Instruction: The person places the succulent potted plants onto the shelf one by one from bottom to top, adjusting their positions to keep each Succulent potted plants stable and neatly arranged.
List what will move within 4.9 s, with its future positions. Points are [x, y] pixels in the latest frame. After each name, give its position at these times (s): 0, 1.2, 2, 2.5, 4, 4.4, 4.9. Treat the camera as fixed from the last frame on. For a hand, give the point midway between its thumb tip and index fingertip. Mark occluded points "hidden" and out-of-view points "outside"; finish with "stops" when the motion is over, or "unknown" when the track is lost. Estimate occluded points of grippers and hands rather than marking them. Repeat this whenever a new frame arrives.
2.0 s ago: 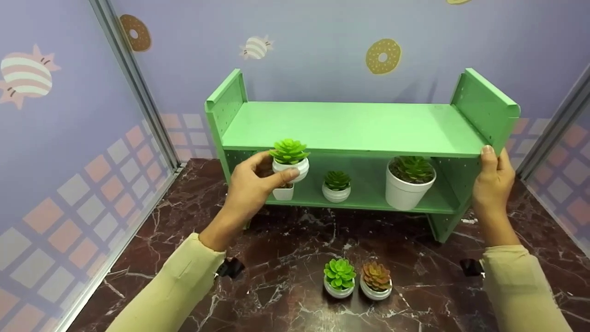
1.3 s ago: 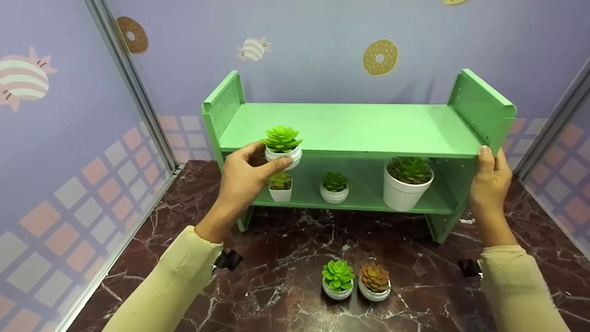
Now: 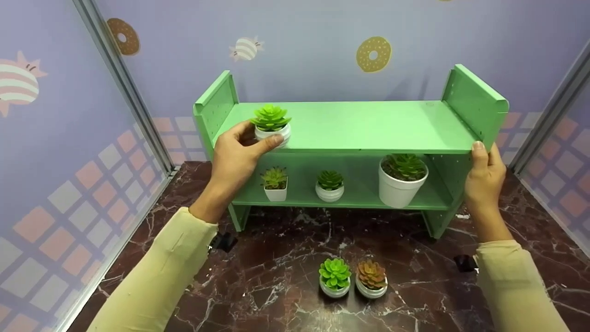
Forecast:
left hand: [272, 128] [270, 124] [274, 126] [268, 123] [281, 177] [301, 218] [318, 255]

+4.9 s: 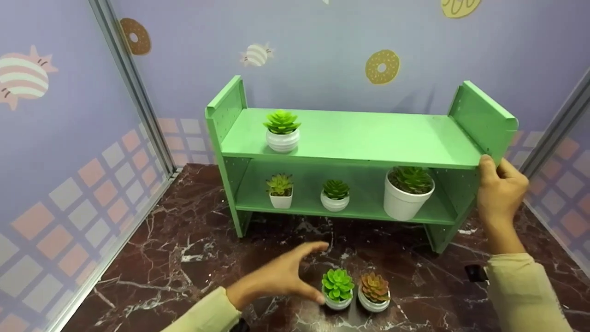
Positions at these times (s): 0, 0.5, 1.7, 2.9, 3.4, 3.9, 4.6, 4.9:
green succulent in ribbed white pot: [337, 289] [337, 289] [338, 288] [339, 289] [336, 281] [333, 262] [332, 249] [332, 244]
left hand: [322, 265] [331, 275] [332, 279] [334, 288] [331, 279] [329, 263] [326, 247] [327, 242]

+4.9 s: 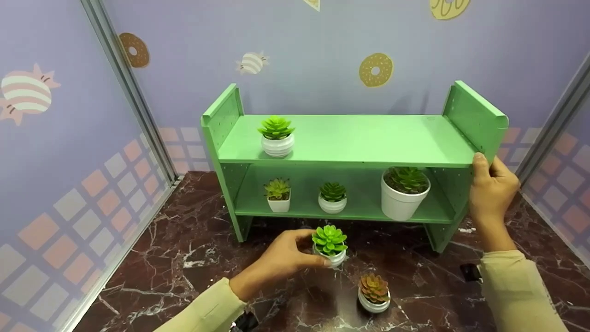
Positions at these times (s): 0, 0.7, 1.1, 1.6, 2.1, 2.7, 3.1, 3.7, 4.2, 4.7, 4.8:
green succulent in ribbed white pot: [329, 246] [333, 231] [334, 221] [334, 207] [334, 192] [338, 177] [341, 166] [340, 158] [343, 154] [343, 148] [342, 147]
left hand: [325, 244] [328, 230] [330, 220] [328, 205] [328, 191] [334, 177] [336, 166] [335, 157] [342, 156] [341, 149] [342, 148]

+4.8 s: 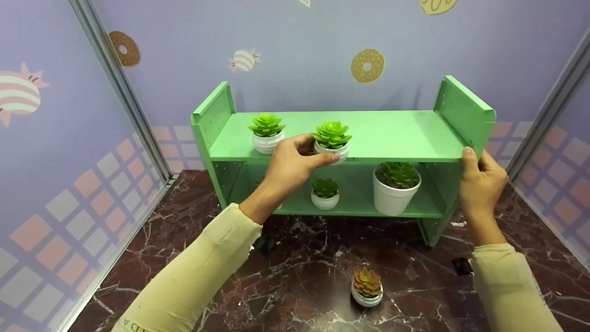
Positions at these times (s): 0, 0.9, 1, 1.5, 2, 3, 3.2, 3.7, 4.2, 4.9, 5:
left hand: [331, 144] [335, 142] [335, 142] [335, 140] [334, 137] [323, 129] [323, 130] [321, 137] [324, 151] [343, 194] [349, 202]

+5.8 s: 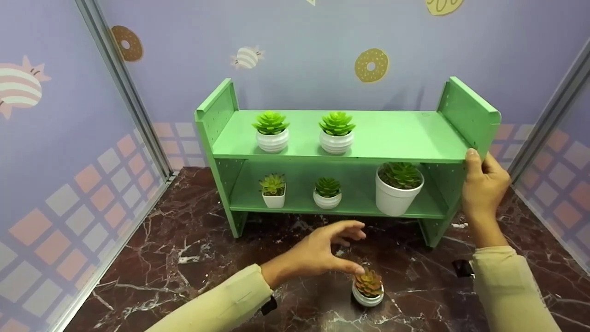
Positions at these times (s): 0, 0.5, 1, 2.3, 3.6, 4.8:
left hand: [361, 243] [359, 256] [359, 264] [361, 281] [364, 284] [364, 274]

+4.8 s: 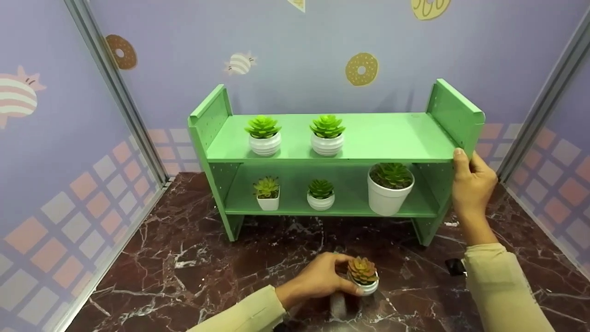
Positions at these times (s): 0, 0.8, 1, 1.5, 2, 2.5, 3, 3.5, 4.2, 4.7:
reddish-brown succulent in white pot: [363, 276] [365, 264] [366, 263] [366, 256] [368, 242] [369, 234] [371, 227] [373, 221] [378, 212] [375, 200]
left hand: [358, 274] [362, 263] [361, 262] [363, 255] [364, 242] [367, 232] [368, 226] [368, 218] [374, 210] [370, 197]

